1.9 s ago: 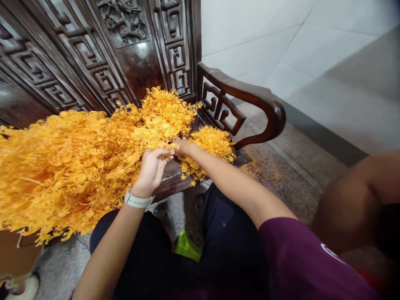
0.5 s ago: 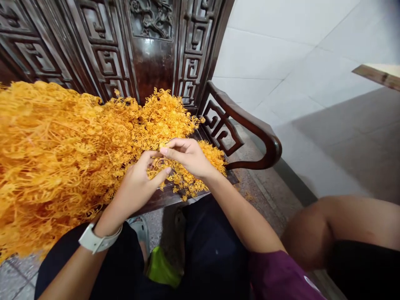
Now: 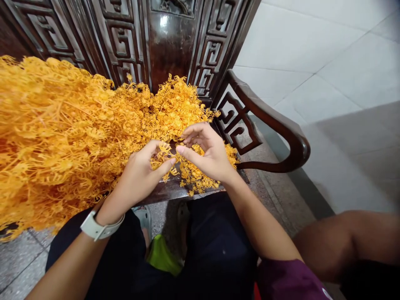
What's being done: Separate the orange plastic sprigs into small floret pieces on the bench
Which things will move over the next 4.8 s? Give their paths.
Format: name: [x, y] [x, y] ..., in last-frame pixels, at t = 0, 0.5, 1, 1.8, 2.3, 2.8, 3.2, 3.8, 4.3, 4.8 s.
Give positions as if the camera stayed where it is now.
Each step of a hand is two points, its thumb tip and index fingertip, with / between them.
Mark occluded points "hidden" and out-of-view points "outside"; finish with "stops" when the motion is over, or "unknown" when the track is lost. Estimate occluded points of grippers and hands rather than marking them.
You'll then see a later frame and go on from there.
orange plastic sprig: [164, 158] [165, 160] [165, 162] [165, 160] [168, 165] [162, 167] [175, 163] [186, 171] [184, 187] [178, 202]
left hand: [174, 159]/[171, 152] [172, 159]/[169, 150] [173, 162]/[168, 154] [173, 161]/[161, 158] [181, 162]/[176, 162] [158, 142]/[154, 147] [160, 160]/[153, 160] [191, 167]/[188, 171] [193, 179]/[181, 192] [190, 194]/[171, 206]
right hand: [178, 150]/[183, 138] [177, 155]/[179, 157] [218, 126]/[217, 132] [353, 74]/[370, 61] [195, 150]/[193, 145] [185, 152]/[186, 153] [201, 146]/[200, 144] [190, 157]/[192, 147] [193, 170]/[188, 158] [210, 180]/[201, 166]

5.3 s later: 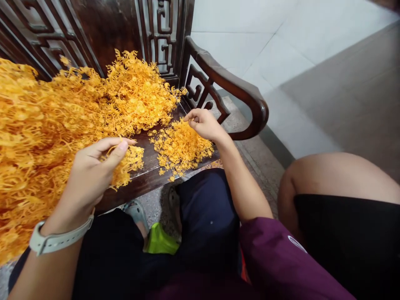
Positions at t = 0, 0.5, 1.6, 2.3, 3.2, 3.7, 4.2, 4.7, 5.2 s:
orange plastic sprig: [127, 164] [131, 166] [122, 174] [122, 182] [129, 194] [110, 164] [116, 177] [133, 185] [126, 197]
left hand: [131, 144]/[133, 143] [135, 147]/[137, 147] [134, 153]/[136, 159] [135, 155]/[134, 165] [139, 173]/[127, 186] [90, 132]/[94, 141] [113, 139]/[116, 148] [135, 150]/[132, 157] [128, 159]/[124, 175]
right hand: [193, 124]/[186, 123] [193, 130]/[186, 130] [138, 145]/[141, 154] [137, 155]/[142, 154] [145, 178]/[150, 174] [172, 153]/[169, 157] [169, 160]/[166, 163] [133, 159]/[140, 156] [133, 166]/[142, 165]

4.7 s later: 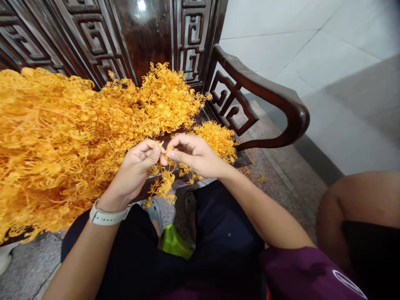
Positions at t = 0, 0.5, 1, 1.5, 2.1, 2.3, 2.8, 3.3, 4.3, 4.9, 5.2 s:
orange plastic sprig: [162, 180] [157, 189] [143, 187] [145, 180] [143, 181] [143, 181] [143, 180] [144, 179] [149, 180] [158, 181] [143, 188]
left hand: [166, 149]/[162, 155] [163, 155]/[156, 170] [158, 154]/[151, 169] [149, 146]/[151, 155] [151, 147]/[153, 156] [149, 148]/[152, 156] [151, 149]/[153, 157] [152, 148]/[153, 158] [160, 148]/[163, 156] [155, 142]/[158, 149] [154, 141]/[154, 149]
right hand: [165, 156]/[169, 155] [165, 162]/[170, 163] [167, 178]/[172, 178] [195, 165]/[190, 169] [186, 189]/[188, 184] [184, 179]/[187, 177] [202, 185]/[201, 188] [196, 178]/[195, 178] [179, 149]/[178, 157] [161, 164]/[166, 163] [161, 165]/[165, 162]

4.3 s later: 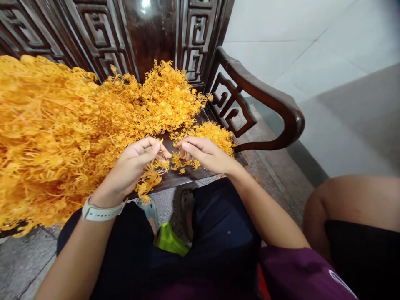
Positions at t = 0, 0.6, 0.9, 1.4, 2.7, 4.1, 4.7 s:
orange plastic sprig: [152, 175] [161, 177] [147, 183] [142, 199] [141, 182] [144, 197] [133, 228]
small orange floret piece: hidden hidden hidden hidden hidden [162, 164] [187, 202]
left hand: [164, 144]/[166, 152] [159, 138]/[162, 146] [159, 137]/[158, 145] [165, 155]/[157, 168] [139, 133]/[142, 137] [156, 138]/[157, 147] [168, 187]/[154, 197]
right hand: [182, 146]/[180, 154] [165, 161]/[169, 160] [165, 161]/[168, 158] [170, 176]/[171, 174] [216, 128]/[216, 127] [162, 164]/[165, 169] [182, 204]/[188, 210]

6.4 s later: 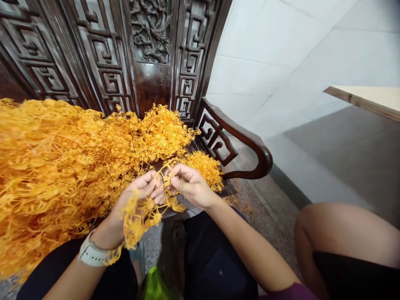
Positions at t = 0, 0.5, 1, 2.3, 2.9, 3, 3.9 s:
orange plastic sprig: [145, 212] [135, 233] hidden [156, 202] [156, 202] [156, 203] [144, 203]
small bunch of orange florets: hidden hidden hidden hidden [179, 186] [176, 188] [168, 196]
left hand: [160, 181]/[156, 191] [139, 180]/[129, 198] unknown
right hand: [169, 184]/[170, 180] [177, 193]/[178, 191] [201, 159]/[204, 163] [165, 178]/[165, 169] [160, 191]/[157, 177] [157, 191]/[159, 185] [156, 206]/[162, 202]

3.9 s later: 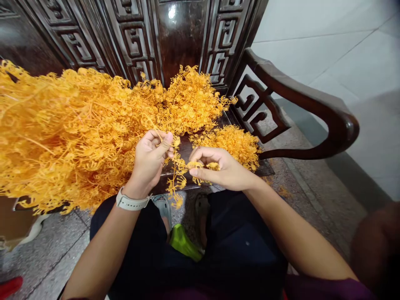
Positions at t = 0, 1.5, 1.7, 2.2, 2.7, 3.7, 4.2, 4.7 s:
orange plastic sprig: [176, 171] [176, 172] [179, 171] [191, 174] [196, 169] [180, 171] [179, 175] [190, 167]
left hand: [177, 135]/[166, 138] [163, 130]/[168, 124] [169, 135]/[171, 126] [194, 144]/[189, 137] [210, 166]/[201, 156] [199, 152]/[193, 166] [200, 147]/[190, 168] [211, 163]/[193, 174]
right hand: [189, 174]/[194, 172] [231, 134]/[230, 135] [241, 137]/[234, 132] [200, 161]/[199, 161] [204, 155]/[206, 155] [243, 122]/[243, 125] [239, 133]/[238, 133] [208, 150]/[210, 153]

